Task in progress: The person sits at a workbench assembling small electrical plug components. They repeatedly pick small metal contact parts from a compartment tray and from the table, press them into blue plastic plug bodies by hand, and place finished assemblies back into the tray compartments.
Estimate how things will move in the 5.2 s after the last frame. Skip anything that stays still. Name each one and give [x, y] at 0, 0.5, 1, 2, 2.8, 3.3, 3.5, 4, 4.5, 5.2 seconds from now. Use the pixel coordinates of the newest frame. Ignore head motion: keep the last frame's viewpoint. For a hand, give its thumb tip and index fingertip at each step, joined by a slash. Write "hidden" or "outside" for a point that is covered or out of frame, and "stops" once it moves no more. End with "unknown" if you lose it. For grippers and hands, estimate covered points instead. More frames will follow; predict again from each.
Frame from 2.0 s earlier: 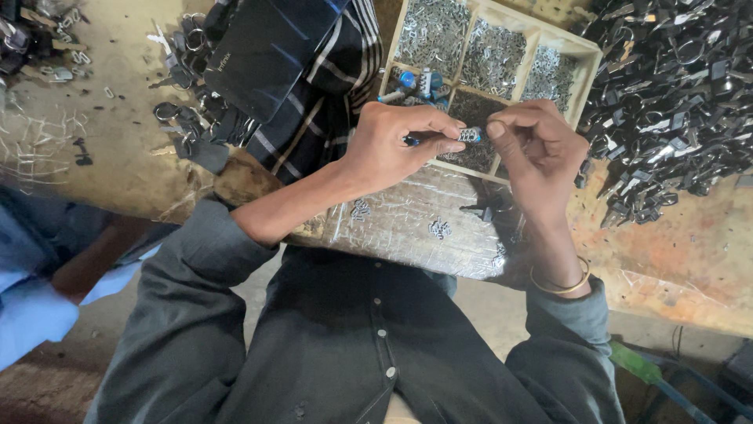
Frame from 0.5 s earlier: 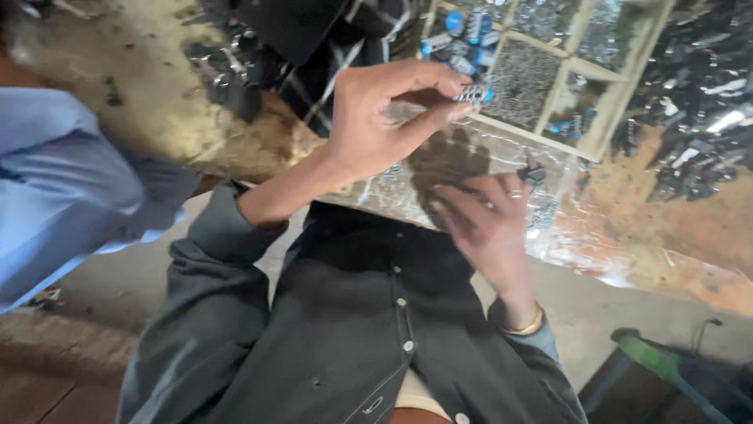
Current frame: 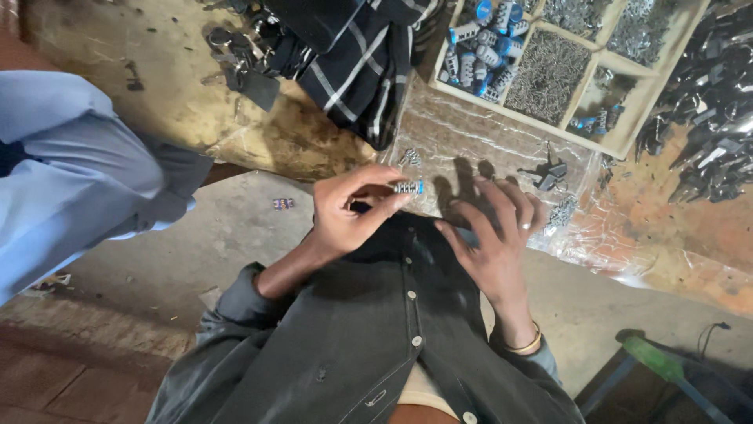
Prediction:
blue-capped metal cylinder plug: [408, 187] [442, 213] [450, 215] stops
left hand: [400, 196]/[394, 176] [432, 223]/[432, 207] [441, 228]/[442, 211] stops
right hand: [436, 224]/[455, 202] [472, 231]/[476, 227] [468, 227]/[479, 220] [478, 237]/[494, 221] [483, 228]/[495, 218] [478, 231]/[480, 218] [495, 224]/[496, 210] [484, 238]/[492, 228] [476, 237]/[482, 232] [456, 230]/[467, 226]

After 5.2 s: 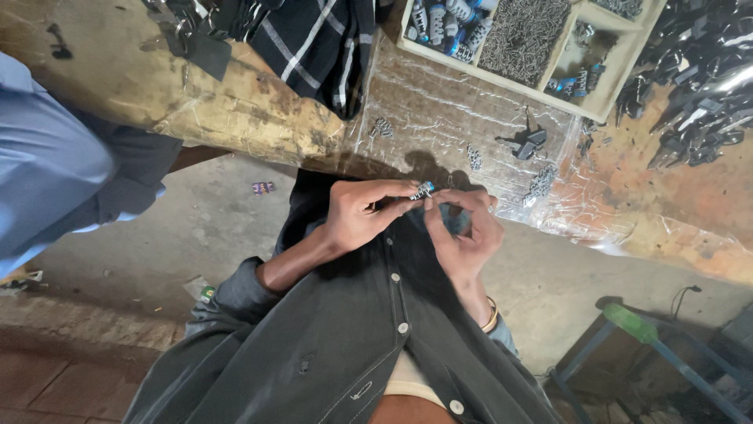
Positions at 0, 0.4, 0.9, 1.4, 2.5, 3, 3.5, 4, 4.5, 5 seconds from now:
blue-capped metal cylinder plug: [421, 191] [423, 195] [422, 191] [425, 192] [430, 191] [426, 191] [417, 193] [353, 168] [385, 176] [375, 176]
left hand: [411, 204]/[412, 187] [414, 209]/[414, 194] [410, 202]/[412, 187] [410, 206]/[412, 193] [421, 202]/[418, 187] [417, 204]/[416, 186] [396, 204]/[400, 194] [347, 180]/[342, 167] [379, 192]/[373, 175] [363, 191]/[361, 180]
right hand: [431, 204]/[442, 198] [448, 213]/[458, 198] [445, 206]/[450, 201] [428, 207]/[442, 203] [496, 217]/[504, 214] [444, 206]/[449, 197] [416, 209]/[429, 198] [386, 201]/[392, 181] [393, 197]/[398, 190] [377, 195]/[383, 188]

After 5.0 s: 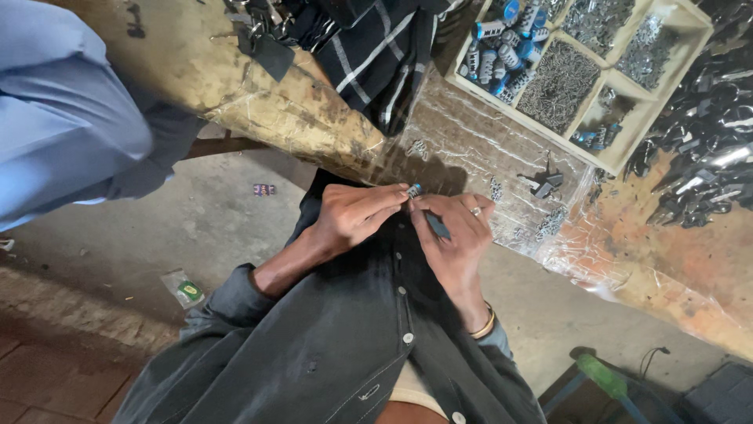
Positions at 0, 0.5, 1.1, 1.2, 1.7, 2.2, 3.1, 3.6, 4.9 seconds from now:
blue-capped metal cylinder plug: [413, 191] [396, 181] [428, 197] [431, 197] [465, 241] [469, 227] hidden hidden hidden
set of black-headed keys: [546, 183] [546, 183] [546, 183] [546, 183] [546, 183] [540, 254] hidden hidden hidden
left hand: [398, 202]/[400, 192] [386, 193]/[385, 178] [418, 210]/[417, 194] [416, 210]/[419, 197] [445, 245]/[463, 235] [464, 236]/[476, 219] [436, 273]/[436, 250] [446, 252]/[445, 233] [609, 120]/[612, 124]
right hand: [413, 208]/[421, 202] [414, 212]/[421, 197] [435, 211]/[456, 201] [434, 213]/[463, 199] [458, 250]/[478, 233] [543, 252]/[562, 241] [737, 162]/outside [671, 190]/[697, 176] [695, 229]/[696, 241]

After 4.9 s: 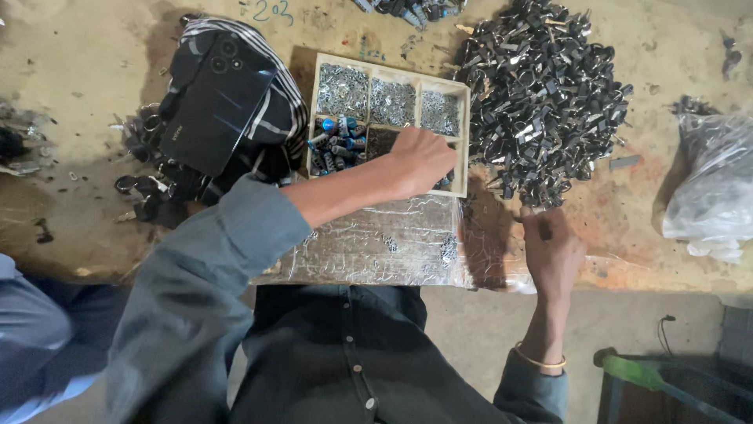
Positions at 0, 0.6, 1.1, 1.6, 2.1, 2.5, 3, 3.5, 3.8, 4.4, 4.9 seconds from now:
blue-capped metal cylinder plug: hidden [399, 133] [366, 146] [371, 144] [371, 145] [368, 147] [369, 146] [370, 149] [370, 145] [372, 146] [369, 153]
set of black-headed keys: [537, 220] [435, 217] [420, 215] stops
left hand: [421, 168]/[425, 170] [402, 145]/[397, 136] [361, 155]/[362, 139] [366, 156]/[367, 139] [369, 158]/[365, 138] [369, 159]/[366, 143] stops
right hand: [522, 214]/[530, 222] [424, 222]/[427, 202] [387, 161]/[387, 150] [390, 144]/[388, 135] [386, 150]/[384, 139] [381, 148]/[382, 140] [378, 152]/[379, 145] [377, 153]/[378, 145] [388, 148]/[386, 137] [390, 140]/[397, 134] [376, 149]/[378, 145]

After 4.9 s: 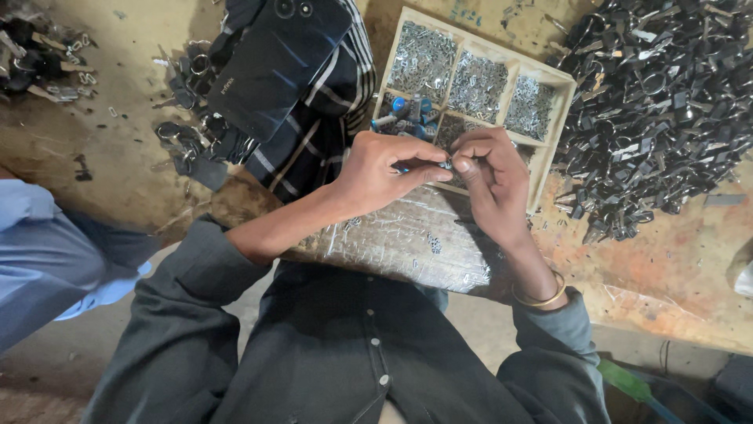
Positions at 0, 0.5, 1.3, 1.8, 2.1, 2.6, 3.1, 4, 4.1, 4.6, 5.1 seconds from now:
blue-capped metal cylinder plug: [447, 164] [452, 162] [447, 166] [454, 164] [451, 166] [455, 164] [448, 162] [418, 210] [398, 238] [387, 278] [384, 279]
left hand: [444, 176]/[441, 156] [442, 175]/[443, 155] [442, 174]/[441, 158] [441, 173]/[441, 158] [442, 173]/[442, 158] [442, 174]/[442, 159] [440, 172]/[439, 157] [407, 215]/[405, 202] [386, 244]/[384, 230] [378, 289]/[379, 272] [376, 290]/[375, 277]
right hand: [456, 160]/[460, 156] [466, 155]/[468, 150] [456, 159]/[457, 154] [462, 156]/[462, 148] [457, 162]/[459, 154] [469, 160]/[499, 114] [460, 161]/[477, 129] [413, 293]/[429, 277] [412, 299]/[419, 284] [412, 290]/[415, 287] [394, 286]/[406, 279]

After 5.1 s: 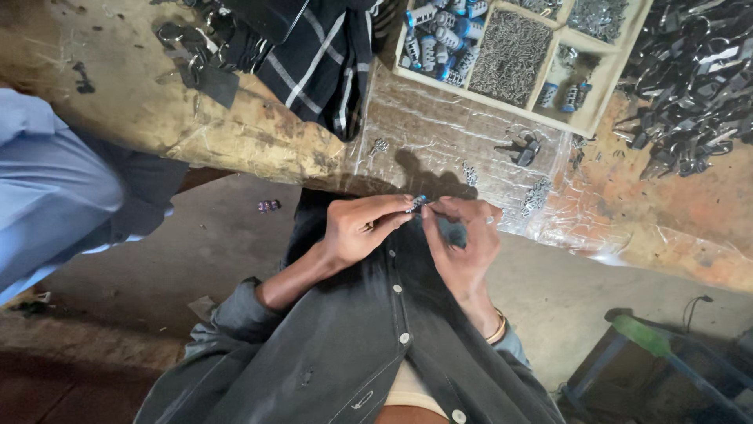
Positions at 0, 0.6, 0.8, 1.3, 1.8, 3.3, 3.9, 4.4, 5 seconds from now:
blue-capped metal cylinder plug: [415, 204] [339, 178] [367, 189] [390, 195] [400, 202] [411, 206] [358, 187] [411, 203] [416, 209]
left hand: [405, 216]/[405, 202] [335, 192]/[325, 179] [359, 203]/[354, 189] [382, 211]/[377, 196] [393, 215]/[389, 200] [395, 218]/[399, 205] [350, 202]/[344, 190] [404, 217]/[401, 200] [405, 223]/[403, 210]
right hand: [427, 211]/[441, 202] [372, 210]/[377, 180] [408, 216]/[405, 203] [418, 219]/[422, 205] [411, 214]/[425, 205] [414, 218]/[425, 209] [389, 216]/[388, 203] [423, 215]/[430, 208] [418, 223]/[435, 215]

